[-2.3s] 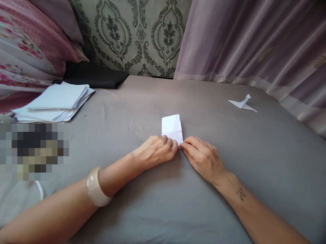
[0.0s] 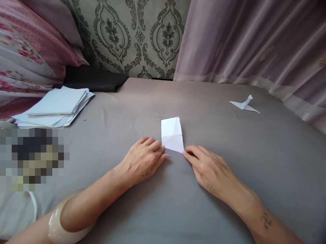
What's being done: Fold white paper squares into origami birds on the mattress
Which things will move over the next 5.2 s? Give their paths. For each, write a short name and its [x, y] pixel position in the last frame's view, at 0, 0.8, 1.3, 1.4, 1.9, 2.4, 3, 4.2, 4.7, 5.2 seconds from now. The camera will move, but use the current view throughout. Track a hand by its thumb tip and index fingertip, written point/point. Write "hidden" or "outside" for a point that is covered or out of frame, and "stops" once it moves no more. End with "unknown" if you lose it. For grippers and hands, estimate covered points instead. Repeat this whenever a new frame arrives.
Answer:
partly folded white origami paper: [172, 134] [168, 132] [165, 139] [165, 139] [165, 139] [163, 136] stops
left hand: [167, 155]/[162, 153] [156, 144]/[162, 135] [167, 155]/[170, 154] [168, 157]/[171, 155] [173, 157]/[170, 156] [168, 146]/[165, 150] [172, 145]/[170, 149] [171, 145]/[169, 150] [172, 145]/[170, 148] [170, 148]/[166, 150]
right hand: [197, 161]/[185, 160] [180, 150]/[175, 147] [192, 147]/[182, 141] [195, 148]/[184, 140] [195, 159]/[183, 156] [189, 151]/[186, 153] [189, 149]/[187, 153] [198, 157]/[185, 156] [191, 162]/[185, 162] [185, 163]/[181, 154]

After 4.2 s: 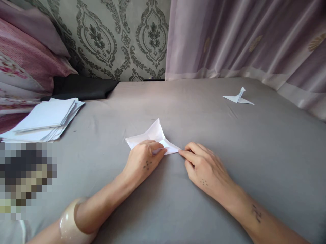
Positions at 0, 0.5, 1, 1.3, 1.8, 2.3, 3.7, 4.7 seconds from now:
partly folded white origami paper: [154, 138] [153, 138] [154, 139] [154, 139] [154, 140] [155, 140] [156, 141] [160, 142]
left hand: [164, 149]/[163, 154] [164, 148]/[164, 152] [162, 152]/[159, 154] [159, 149]/[157, 154] [159, 146]/[152, 156] [160, 151]/[151, 157] [155, 154]/[156, 158] [163, 157]/[160, 157]
right hand: [192, 158]/[180, 158] [186, 164]/[180, 164] [179, 166]/[175, 156] [178, 166]/[175, 156] [175, 167]/[171, 153] [170, 168]/[169, 151] [166, 172]/[166, 153] [167, 174]/[169, 156]

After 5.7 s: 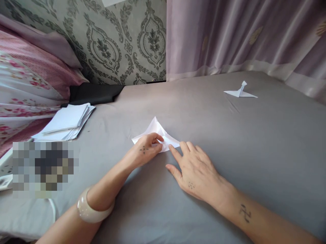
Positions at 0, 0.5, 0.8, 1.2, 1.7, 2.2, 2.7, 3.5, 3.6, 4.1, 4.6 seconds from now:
partly folded white origami paper: [156, 136] [157, 136] [162, 137] [180, 133] [180, 131] [176, 130] [174, 131] [176, 132] [176, 132] [179, 132] [179, 133]
left hand: [161, 146]/[163, 143] [160, 149]/[157, 141] [156, 149]/[159, 142] [158, 147]/[161, 142] [156, 147]/[162, 146] [160, 143]/[161, 145] [153, 146]/[160, 143] [157, 141]/[160, 144] [157, 141]/[159, 145] [160, 143]/[168, 145] [166, 153]/[168, 155]
right hand: [168, 165]/[170, 147] [170, 163]/[170, 150] [175, 152]/[172, 140] [182, 150]/[176, 149] [175, 149]/[177, 152] [170, 140]/[176, 146] [170, 141]/[175, 143] [170, 141]/[175, 142] stops

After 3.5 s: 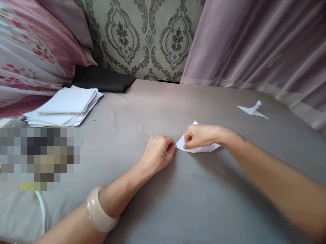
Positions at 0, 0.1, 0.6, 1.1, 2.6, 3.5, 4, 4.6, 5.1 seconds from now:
left hand: [173, 146]/[174, 149] [174, 146]/[174, 150] [178, 148]/[184, 152] [183, 161]/[183, 163] [173, 153]/[179, 143] [174, 146]/[176, 148] [176, 147]/[175, 150] [175, 146]/[175, 149] [174, 144]/[174, 148]
right hand: [189, 149]/[191, 150] [189, 149]/[191, 150] [188, 148]/[189, 148] [188, 147]/[192, 148] [186, 147]/[180, 140] [181, 148]/[176, 144] [199, 139]/[189, 139] [199, 164]/[191, 154] [198, 165]/[190, 156]

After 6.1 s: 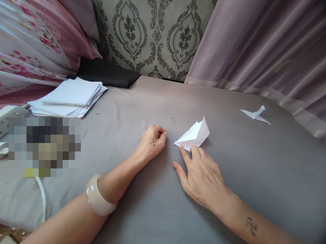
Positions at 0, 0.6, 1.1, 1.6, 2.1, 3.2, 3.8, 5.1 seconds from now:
partly folded white origami paper: [194, 136] [193, 135] [194, 137] [199, 140] [188, 141] [183, 140] [182, 140] [181, 137]
left hand: [165, 133]/[166, 137] [165, 133]/[166, 137] [167, 137]/[171, 139] [180, 151]/[190, 150] [188, 159]/[195, 159] [169, 149]/[179, 154] [177, 148]/[185, 146] [200, 149]/[201, 151]
right hand: [176, 162]/[180, 148] [167, 162]/[176, 144] [196, 155]/[192, 153] [197, 152]/[207, 143] [205, 146]/[206, 139] [211, 153]/[199, 150] [207, 152]/[198, 151] [204, 148]/[200, 148]

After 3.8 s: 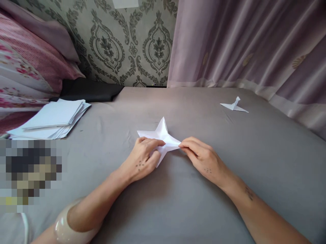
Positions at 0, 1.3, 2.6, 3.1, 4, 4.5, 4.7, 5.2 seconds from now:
partly folded white origami paper: [161, 141] [160, 138] [159, 137] [157, 140] [170, 139] [167, 129] stops
left hand: [156, 149]/[165, 146] [178, 147]/[180, 148] [178, 145]/[178, 149] [180, 144]/[176, 149] [164, 147]/[169, 148] [169, 146]/[173, 144] [170, 144]/[172, 145] [168, 144]/[172, 147]
right hand: [185, 148]/[178, 149] [181, 144]/[179, 145] [182, 142]/[181, 145] [181, 142]/[180, 146] [191, 133]/[189, 136] [198, 134]/[193, 132] [185, 145]/[178, 141] [181, 148]/[178, 140]

